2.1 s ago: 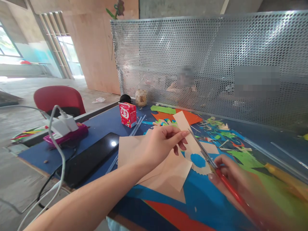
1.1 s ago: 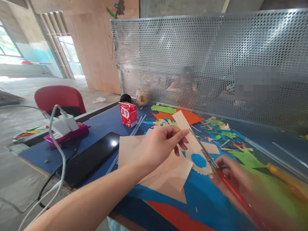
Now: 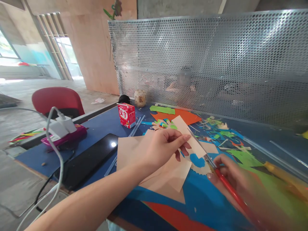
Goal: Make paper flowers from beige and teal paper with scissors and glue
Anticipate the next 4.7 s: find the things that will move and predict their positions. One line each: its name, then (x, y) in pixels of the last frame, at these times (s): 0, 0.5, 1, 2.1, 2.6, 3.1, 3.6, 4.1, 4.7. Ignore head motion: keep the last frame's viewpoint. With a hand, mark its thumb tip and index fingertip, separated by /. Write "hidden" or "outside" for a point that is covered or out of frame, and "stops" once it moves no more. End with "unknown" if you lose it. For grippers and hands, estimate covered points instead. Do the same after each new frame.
red and yellow scissors: (214, 167) (214, 167) (214, 168) (215, 169) (217, 171) (215, 168) (225, 154) (221, 159) (213, 158)
small beige paper square: (187, 136) (188, 136) (191, 140) (198, 150) (200, 152) (197, 149) (184, 138) (176, 131) (171, 130)
left hand: (195, 136)/(189, 148) (186, 130)/(184, 140) (189, 133)/(186, 144) (189, 135)/(188, 147) (192, 138)/(192, 151) (194, 140)/(191, 154) (186, 134)/(185, 145) (177, 132)/(174, 134) (170, 133)/(171, 134)
right hand: (202, 171)/(214, 174) (202, 171)/(215, 174) (202, 172)/(215, 175) (203, 170)/(215, 175) (202, 169)/(216, 175) (201, 171)/(213, 173) (216, 153)/(225, 160) (215, 163)/(228, 161) (184, 150)/(177, 144)

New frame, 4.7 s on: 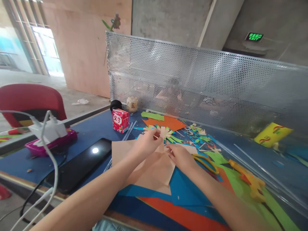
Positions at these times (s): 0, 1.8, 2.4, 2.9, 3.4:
red and yellow scissors: (196, 158) (196, 158) (196, 158) (192, 156) (196, 149)
small beige paper square: (162, 135) (152, 140) (160, 143) (163, 137) (157, 123)
left hand: (161, 138)/(161, 139) (163, 159)/(165, 154) (160, 144)/(162, 139) (161, 134)/(160, 133) (160, 128)/(156, 122)
right hand: (172, 152)/(166, 148) (198, 148)/(200, 147) (200, 156)/(197, 152) (206, 167)/(199, 156) (188, 152)/(190, 151)

